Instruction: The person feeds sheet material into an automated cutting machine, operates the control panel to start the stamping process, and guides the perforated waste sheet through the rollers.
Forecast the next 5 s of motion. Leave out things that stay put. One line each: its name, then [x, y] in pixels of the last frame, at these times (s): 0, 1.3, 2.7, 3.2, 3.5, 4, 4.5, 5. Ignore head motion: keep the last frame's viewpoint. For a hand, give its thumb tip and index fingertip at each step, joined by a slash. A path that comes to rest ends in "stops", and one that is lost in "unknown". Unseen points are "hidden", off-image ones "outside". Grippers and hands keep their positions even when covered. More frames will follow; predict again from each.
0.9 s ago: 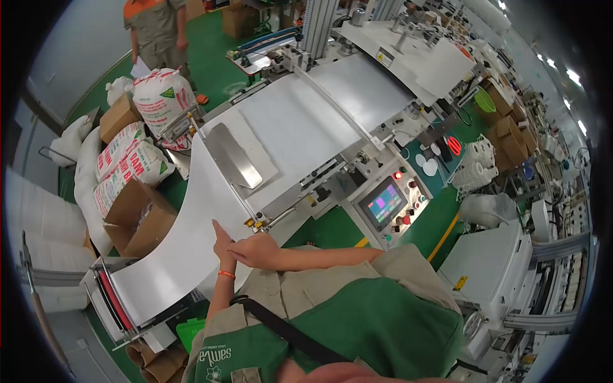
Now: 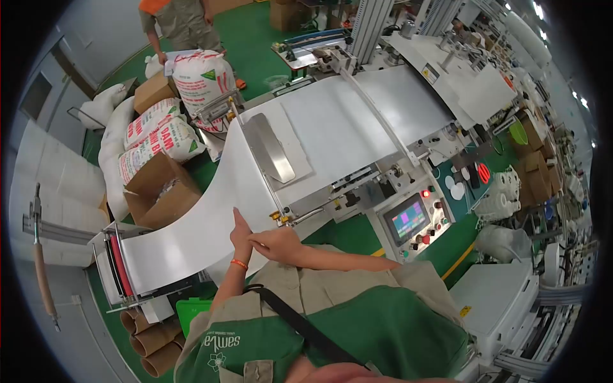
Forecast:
long white sheet material: [311, 131] [306, 134] [327, 127] [331, 128] [328, 128] [325, 129] [322, 133] [330, 133]
left hand: [248, 225]/[234, 208] [221, 125]/[223, 135] [217, 141]/[218, 132] [229, 132]/[224, 128] [222, 135]/[233, 130] [225, 134]/[219, 130] stops
right hand: [255, 244]/[254, 240] [253, 242]/[253, 238] [273, 247]/[268, 239] [282, 243]/[274, 235] [281, 246]/[272, 239] [275, 249]/[267, 243] [286, 250]/[281, 239] [283, 252]/[278, 240]

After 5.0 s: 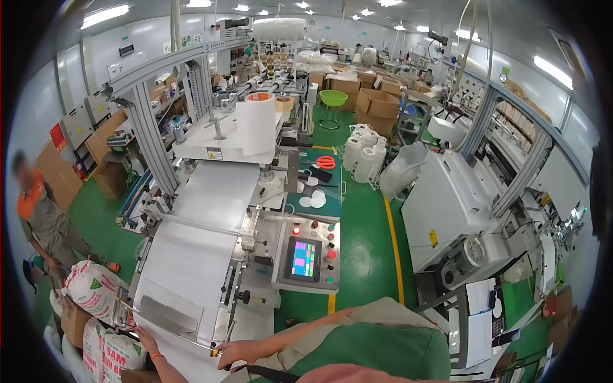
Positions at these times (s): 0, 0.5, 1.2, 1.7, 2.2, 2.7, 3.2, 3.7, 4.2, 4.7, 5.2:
long white sheet material: [190, 268] [185, 264] [186, 275] [183, 270] [179, 265] [180, 274] [169, 279] [177, 293] [176, 291] [183, 286] [182, 286]
left hand: [138, 324]/[135, 325] [138, 325]/[137, 325] [134, 324]/[134, 324] [159, 270]/[149, 261] [210, 249]/[197, 237] [192, 243]/[180, 234] [199, 325]/[176, 325] [228, 350]/[233, 370] [227, 352]/[237, 367] [141, 341]/[145, 340] [130, 319]/[139, 329]
right hand: [232, 371]/[221, 368] [235, 371]/[221, 367] [232, 366]/[221, 363] [254, 201]/[254, 197] [246, 213]/[248, 208] [228, 212]/[228, 205] [176, 216]/[170, 205] [165, 258]/[168, 236] [166, 265]/[162, 246] stops

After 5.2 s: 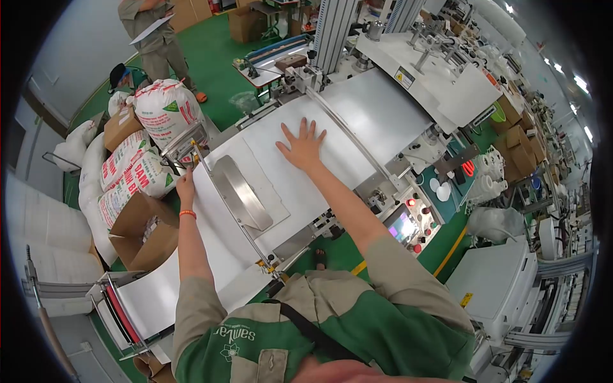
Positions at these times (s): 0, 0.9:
long white sheet material: [278, 172] [289, 165]
left hand: [189, 166]/[191, 178] [232, 229]/[221, 217]
right hand: [279, 144]/[285, 124] [401, 157]/[406, 154]

